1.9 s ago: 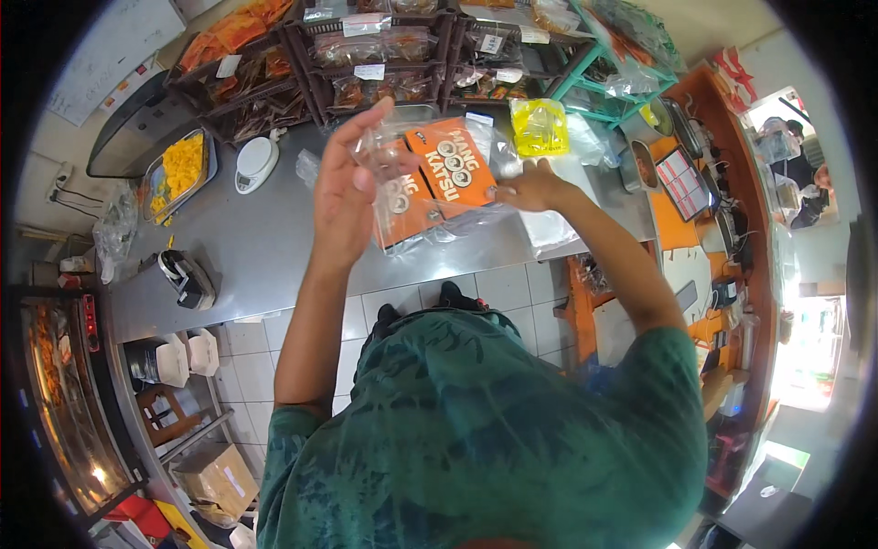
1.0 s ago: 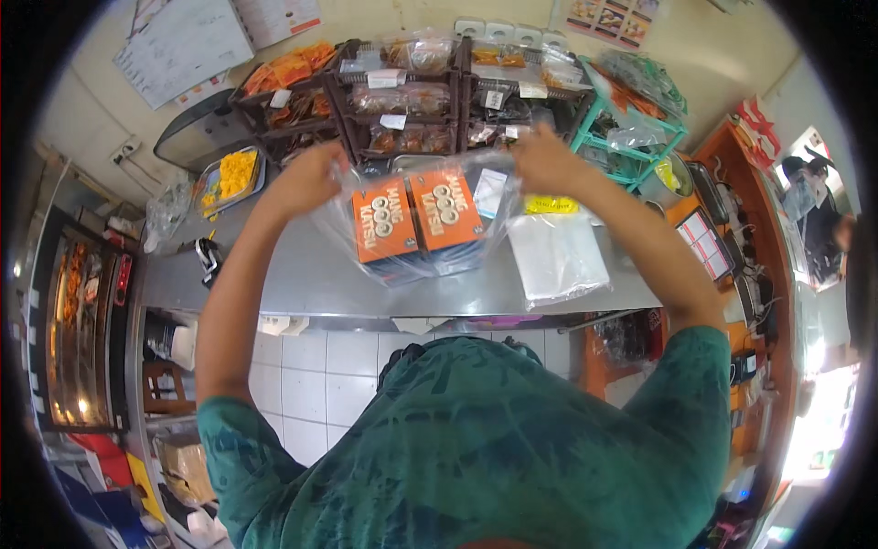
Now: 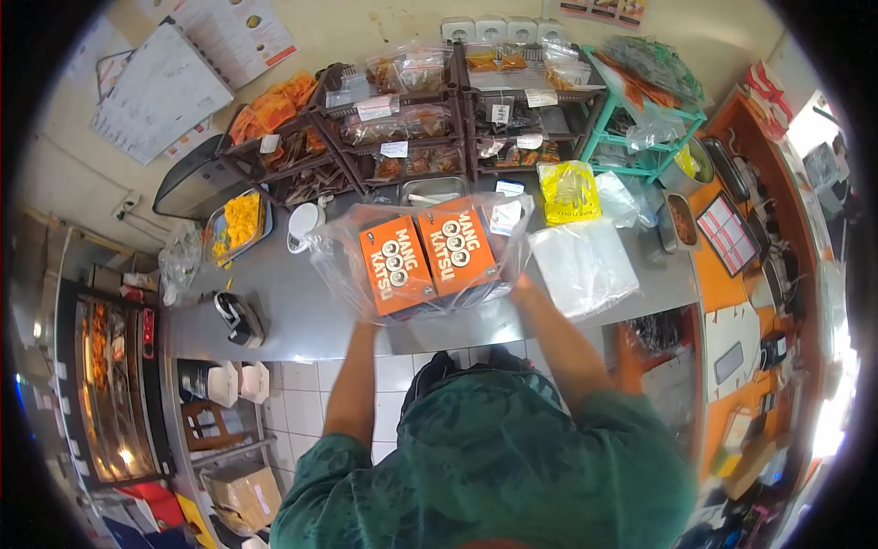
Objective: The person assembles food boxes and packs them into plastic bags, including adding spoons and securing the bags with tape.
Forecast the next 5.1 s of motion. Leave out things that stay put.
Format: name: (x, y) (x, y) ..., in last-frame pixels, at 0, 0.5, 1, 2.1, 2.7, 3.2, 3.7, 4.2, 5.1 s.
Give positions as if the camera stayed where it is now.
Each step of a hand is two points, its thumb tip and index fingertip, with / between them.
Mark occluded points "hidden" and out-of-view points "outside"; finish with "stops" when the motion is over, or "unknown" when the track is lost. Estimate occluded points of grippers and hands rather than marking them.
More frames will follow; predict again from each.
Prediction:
clear plastic bag with orange food boxes: (428, 257) (447, 270) (430, 253) hidden hidden (430, 257) stops
long paper receipt: hidden hidden hidden (81, 469) (105, 510) outside outside (539, 468) (555, 268)
left hand: (375, 271)/(380, 268) (362, 258)/(361, 251) (362, 226)/(360, 224) (189, 496)/(189, 492) (191, 527)/(192, 525) outside outside (604, 389)/(622, 396) (545, 227)/(551, 229)
right hand: (502, 242)/(488, 242) (530, 256)/(530, 245) (480, 210)/(460, 175) (144, 458)/(140, 454) (116, 503)/(119, 503) outside outside (491, 511)/(493, 502) (691, 280)/(700, 273)

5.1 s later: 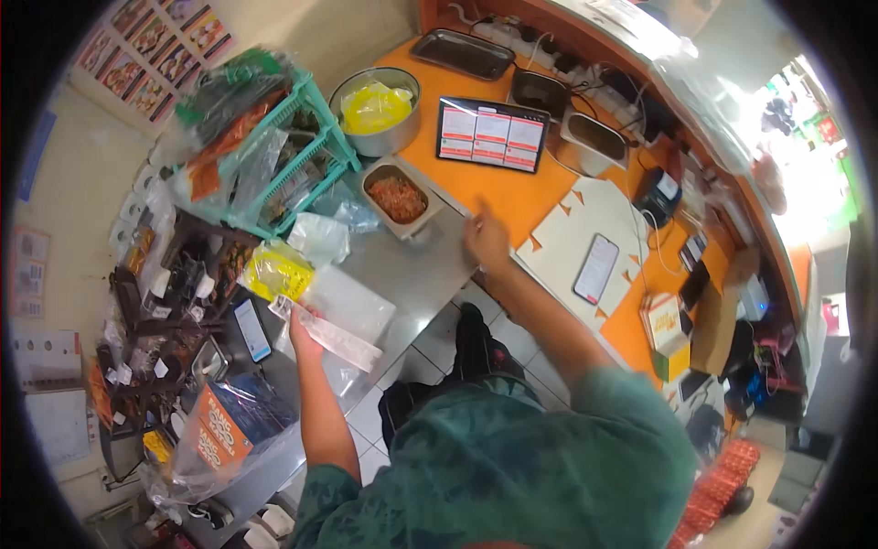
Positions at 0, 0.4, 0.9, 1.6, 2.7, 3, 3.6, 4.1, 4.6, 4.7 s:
long paper receipt: (329, 335) (324, 337) (322, 342) (288, 326) (342, 330) (342, 330) hidden hidden hidden hidden
left hand: (293, 313)/(302, 306) (287, 317)/(294, 308) (287, 320)/(293, 312) (265, 300)/(256, 303) (467, 341)/(466, 337) (458, 331)/(456, 325) (457, 312)/(454, 308) (495, 292)/(496, 291) (489, 285)/(489, 280) (492, 286)/(491, 279)
right hand: (457, 235)/(465, 215) (491, 194)/(494, 169) (482, 186)/(492, 159) (512, 230)/(547, 203) (497, 317)/(498, 310) (477, 274)/(479, 265) (484, 264)/(484, 260) (509, 290)/(511, 284) (493, 289)/(497, 284) (494, 289)/(498, 285)

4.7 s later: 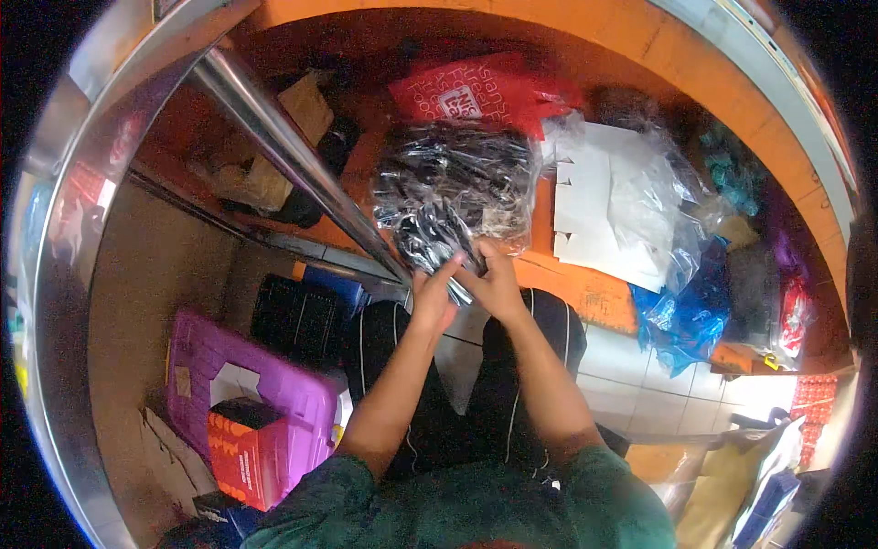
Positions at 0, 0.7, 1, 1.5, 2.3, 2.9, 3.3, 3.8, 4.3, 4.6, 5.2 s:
handful of wrapped black plastic spoons: hidden (511, 229) (520, 232) (535, 242) (518, 236) (504, 239) (505, 234) (498, 232) (512, 238) (514, 242) (529, 244)
left hand: (453, 258)/(446, 245) (449, 251)/(441, 237) (454, 251)/(445, 238) (467, 261)/(455, 244) (469, 253)/(459, 239) (467, 251)/(457, 236) (471, 251)/(460, 235) (481, 256)/(459, 233) (479, 255)/(470, 239) (478, 255)/(468, 238) (485, 261)/(471, 240)
right hand: (459, 261)/(464, 250) (516, 224)/(508, 222) (527, 219)/(517, 225) (530, 228)/(519, 222) (499, 228)/(498, 237) (479, 247)/(483, 247) (490, 230)/(488, 231) (484, 230)/(490, 216) (501, 231)/(500, 232) (501, 232)/(500, 234) (537, 216)/(508, 225)

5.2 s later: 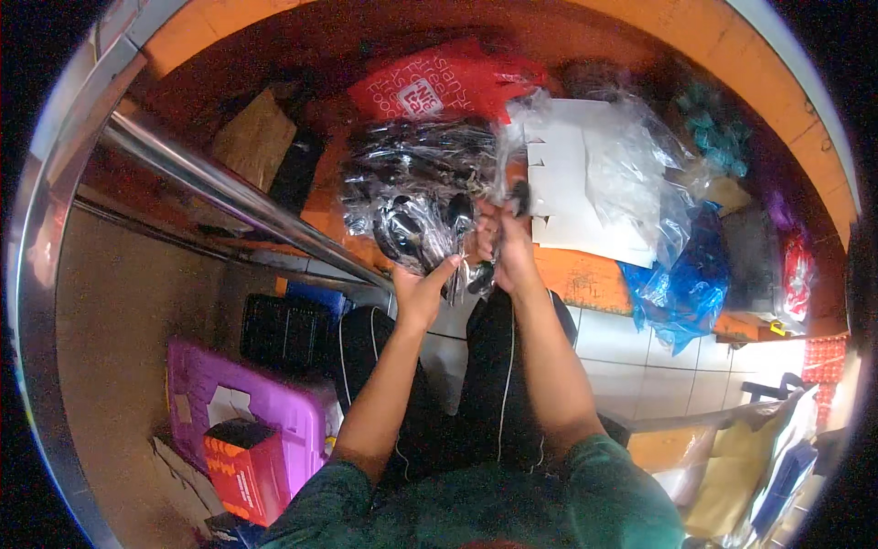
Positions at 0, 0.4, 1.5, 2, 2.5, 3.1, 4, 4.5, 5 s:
bunch of wrapped black plastic spoons: (418, 239) (422, 238) (417, 240) (418, 243) (400, 249) (418, 251) stops
handful of wrapped black plastic spoons: (502, 233) (489, 234) (492, 232) (510, 232) (507, 230) (507, 230) (485, 234) (497, 229) (482, 236)
left hand: (455, 257)/(438, 237) (458, 257)/(445, 238) (439, 253)/(434, 239) (437, 254)/(430, 239) (427, 257)/(422, 245) (439, 261)/(438, 248) (450, 263)/(443, 251) (438, 257)/(428, 247) (437, 261)/(439, 251)
right hand: (507, 204)/(478, 217) (467, 228)/(464, 215) (462, 230)/(468, 224) (490, 217)/(480, 221) (504, 211)/(499, 205) (478, 221)/(486, 211) (460, 235)/(463, 234) (477, 219)/(479, 213) (460, 241)/(461, 227)

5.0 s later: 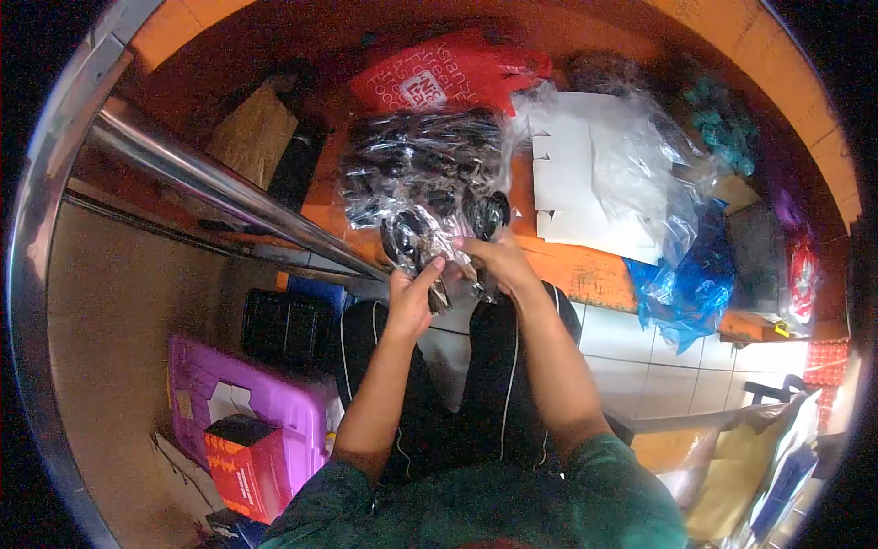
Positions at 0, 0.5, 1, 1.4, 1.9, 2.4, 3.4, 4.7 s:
bunch of wrapped black plastic spoons: (414, 250) (398, 250) (397, 251) (409, 250) (408, 246) (404, 212) (386, 176) hidden
handful of wrapped black plastic spoons: (486, 231) (507, 224) (570, 227) (507, 237) (506, 233) (539, 223) (483, 235) hidden
left hand: (440, 257)/(442, 246) (413, 251)/(409, 237) (409, 248)/(411, 238) (426, 252)/(427, 239) (420, 248)/(418, 236) (425, 215)/(422, 210) (443, 212)/(453, 201) unknown
right hand: (464, 236)/(464, 222) (478, 217)/(475, 214) (579, 193)/(568, 194) (482, 238)/(493, 221) (478, 238)/(485, 218) (517, 213)/(521, 202) (474, 234)/(480, 217) unknown

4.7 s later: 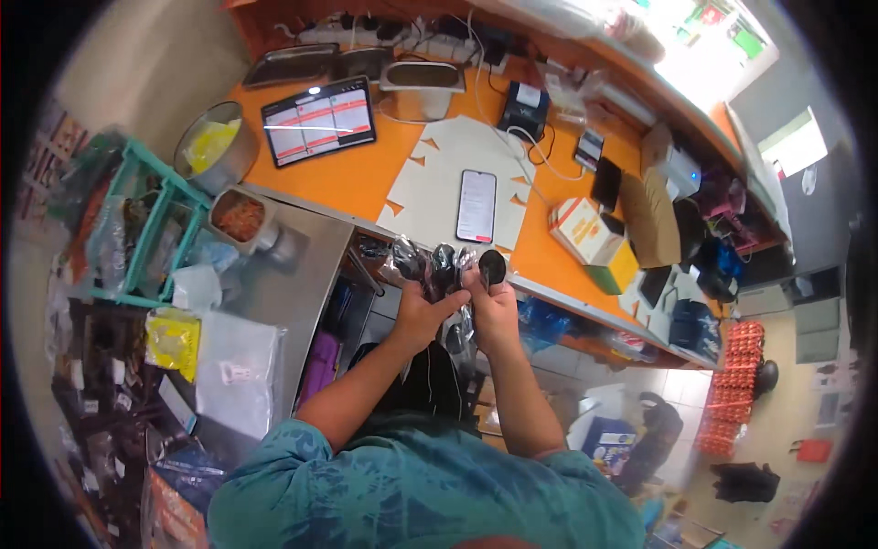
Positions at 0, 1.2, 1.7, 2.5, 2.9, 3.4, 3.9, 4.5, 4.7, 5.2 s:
handful of wrapped black plastic spoons: (446, 279) (196, 487) (234, 497) (212, 488) (231, 494) (211, 496) (200, 488) (173, 458) hidden outside
left hand: (462, 288)/(455, 270) (194, 488)/(192, 479) (243, 507)/(237, 488) (220, 493)/(222, 487) (258, 507)/(244, 489) (233, 508)/(226, 495) (209, 481)/(216, 480) outside outside outside
right hand: (463, 277)/(465, 270) (199, 463)/(204, 461) (240, 483)/(244, 485) (242, 428)/(241, 429) (261, 431)/(249, 432) (276, 472)/(253, 460) (240, 479)/(231, 457) (170, 475)/(172, 466) unknown

